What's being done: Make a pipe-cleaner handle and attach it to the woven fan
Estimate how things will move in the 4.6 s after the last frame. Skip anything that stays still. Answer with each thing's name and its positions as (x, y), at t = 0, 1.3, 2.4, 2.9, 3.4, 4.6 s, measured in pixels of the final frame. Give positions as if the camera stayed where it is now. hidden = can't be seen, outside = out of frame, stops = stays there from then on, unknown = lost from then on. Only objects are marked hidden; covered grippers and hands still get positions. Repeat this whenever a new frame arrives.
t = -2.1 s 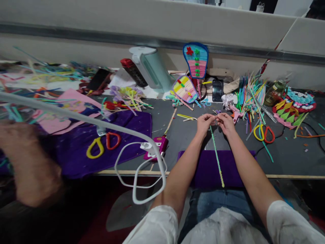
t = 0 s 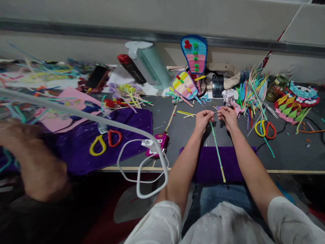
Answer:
green pipe-cleaner handle with yellow tip: (217, 147) (217, 148) (210, 152) (210, 154) (211, 149) (217, 147)
short yellow pipe cleaner: (185, 113) (185, 113) (185, 113) (183, 113) hidden (215, 121)

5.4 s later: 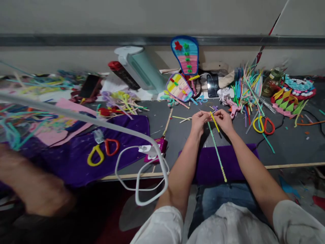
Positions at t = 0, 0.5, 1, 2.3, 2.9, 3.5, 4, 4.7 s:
short yellow pipe cleaner: (215, 122) (213, 119) (216, 109) (216, 108) (215, 108) (216, 107) (214, 106) (213, 106)

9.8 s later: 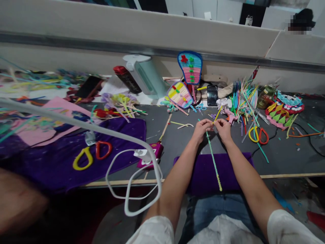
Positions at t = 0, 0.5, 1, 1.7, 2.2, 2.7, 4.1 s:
short yellow pipe cleaner: (217, 115) (218, 115) (218, 115) (211, 117) (210, 118) (210, 118) (216, 114)

